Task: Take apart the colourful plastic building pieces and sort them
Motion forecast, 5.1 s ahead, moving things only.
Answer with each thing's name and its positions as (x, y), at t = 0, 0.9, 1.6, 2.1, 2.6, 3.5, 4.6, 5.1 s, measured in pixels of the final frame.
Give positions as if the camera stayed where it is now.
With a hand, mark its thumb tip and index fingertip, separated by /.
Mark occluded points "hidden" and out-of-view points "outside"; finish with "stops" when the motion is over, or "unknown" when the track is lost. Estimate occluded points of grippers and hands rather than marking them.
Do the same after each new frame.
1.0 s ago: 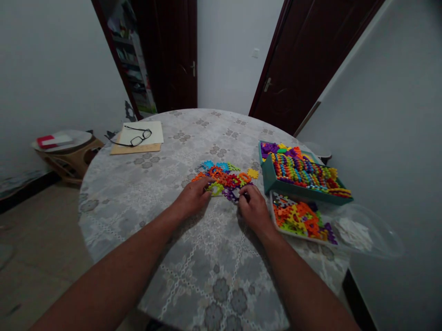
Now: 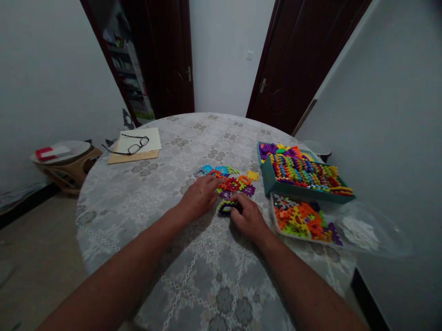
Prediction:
stack of purple, green and red plastic pieces: (227, 207) (227, 209) (223, 204) (224, 208) (226, 212) (225, 207) (235, 199) (336, 167)
left hand: (216, 192)/(225, 182) (225, 190)/(225, 191) (218, 208)/(228, 205) (220, 211)/(217, 217) (213, 200)/(220, 192) (219, 199)/(221, 192) (221, 196)/(220, 195) (198, 174)/(197, 175)
right hand: (235, 211)/(229, 206) (235, 212)/(228, 207) (232, 208)/(223, 201) (232, 213)/(225, 200) (233, 218)/(225, 212) (234, 216)/(227, 210) (242, 204)/(236, 197) (341, 172)/(337, 164)

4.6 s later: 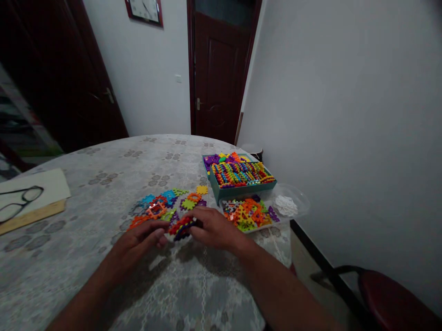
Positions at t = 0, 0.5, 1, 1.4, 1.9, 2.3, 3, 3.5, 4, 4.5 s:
stack of purple, green and red plastic pieces: (183, 226) (260, 165) (258, 173) hidden hidden hidden hidden hidden hidden hidden
stack of mostly orange plastic pieces: (157, 207) (157, 207) (157, 207) (157, 207) (154, 213) (159, 218) (150, 223) (144, 223) (149, 224) (142, 221)
left hand: (166, 230)/(168, 228) (133, 215)/(134, 216) (129, 217)/(132, 217) (135, 220)/(140, 215) (142, 225)/(144, 214) (149, 228)/(155, 223) (144, 219)/(149, 208) (147, 229)/(151, 208) (147, 227)/(155, 217) (146, 224)/(144, 214)
right hand: (192, 228)/(183, 224) (264, 168)/(260, 162) (263, 171)/(258, 169) (185, 222)/(179, 211) (162, 216)/(161, 205) (167, 219)/(168, 217) (162, 216)/(165, 220) (169, 207)/(171, 215) (158, 220)/(150, 216) (184, 209)/(185, 200)

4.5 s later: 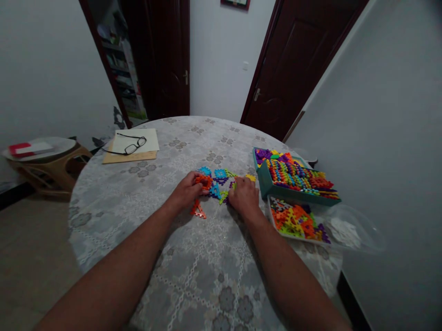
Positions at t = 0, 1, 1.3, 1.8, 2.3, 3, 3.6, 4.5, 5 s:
stack of mostly orange plastic pieces: (204, 184) (211, 194) (209, 190) (208, 191) (207, 191) (206, 192) (205, 190) stops
left hand: (206, 187)/(206, 179) (208, 194)/(216, 185) (205, 191)/(211, 187) (204, 193)/(209, 189) (202, 192)/(209, 187) (203, 191)/(209, 188) (203, 189)/(208, 187) (204, 187)/(207, 189) (208, 183)/(208, 184)
right hand: (233, 188)/(234, 180) (217, 188)/(211, 192) (231, 186)/(230, 184) (230, 190)/(231, 190) (227, 189)/(230, 182) (227, 188)/(230, 186) (236, 176)/(232, 181) (217, 190)/(213, 182) (223, 183)/(221, 178)

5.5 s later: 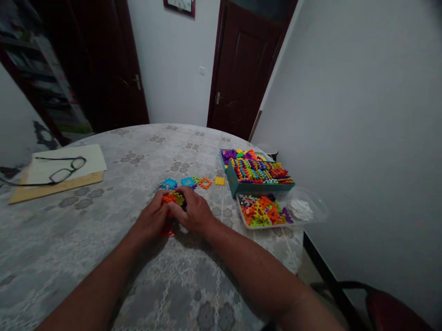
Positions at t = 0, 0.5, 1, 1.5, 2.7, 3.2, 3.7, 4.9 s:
stack of mostly orange plastic pieces: (173, 200) (171, 202) (233, 169) (261, 176) hidden hidden hidden hidden
bunch of blue, green and purple plastic triangles: hidden hidden (186, 207) (186, 207) (191, 213) (195, 218) (203, 211) (199, 218)
right hand: (170, 204)/(172, 191) (169, 210)/(164, 195) (232, 173)/(228, 154) (263, 179)/(257, 170) (204, 214)/(200, 206) (197, 214)/(190, 213) (209, 201)/(207, 201) (200, 221)/(197, 202)

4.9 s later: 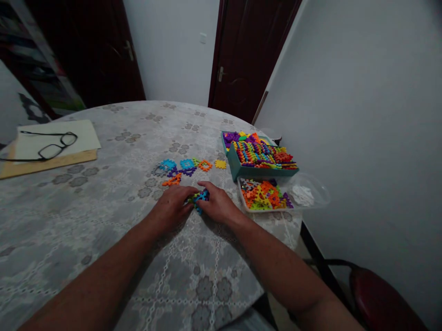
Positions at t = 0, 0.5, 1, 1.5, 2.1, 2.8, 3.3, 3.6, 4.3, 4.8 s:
bunch of blue, green and purple plastic triangles: (199, 200) (198, 197) (257, 170) (267, 191) (272, 194) stops
left hand: (193, 204)/(200, 195) (190, 197)/(200, 182) (166, 183)/(170, 177) (162, 215)/(167, 208) (171, 205)/(172, 184) (170, 208)/(173, 199) (172, 207)/(172, 201) (171, 203)/(170, 200) (164, 191)/(175, 178) (171, 186)/(174, 181)
right hand: (199, 202)/(196, 184) (196, 201)/(192, 189) (253, 171)/(254, 163) (269, 185)/(269, 181) (183, 200)/(186, 192) (188, 189)/(186, 188) (186, 192)/(179, 192) (173, 201)/(170, 197) (181, 192)/(177, 187) (179, 197)/(175, 186)

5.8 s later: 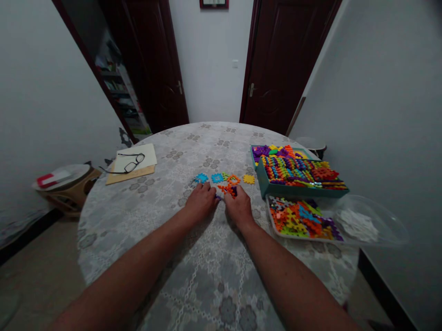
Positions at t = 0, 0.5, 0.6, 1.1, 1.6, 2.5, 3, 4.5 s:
bunch of orange and purple plastic triangles: (229, 190) (224, 193) (224, 193) (224, 194) (223, 194) (214, 203) (217, 202) (213, 198)
purple plastic triangle: (216, 195) (208, 193) (210, 194) (211, 203) (208, 203) (208, 202) (210, 201) hidden
purple plastic triangle: hidden hidden hidden hidden (173, 210) (173, 210) (189, 205) (205, 199)
left hand: (218, 200)/(215, 195) (210, 198)/(208, 187) (213, 201)/(209, 188) (204, 210)/(209, 202) (203, 209)/(210, 200) (208, 208)/(211, 199) (190, 212)/(194, 207) (208, 204)/(211, 195)
right hand: (229, 194)/(229, 194) (225, 197)/(224, 194) (225, 197)/(224, 195) (225, 198)/(224, 196) (224, 198)/(224, 197) (214, 209)/(212, 202) (216, 205)/(217, 201) (212, 206)/(210, 197)

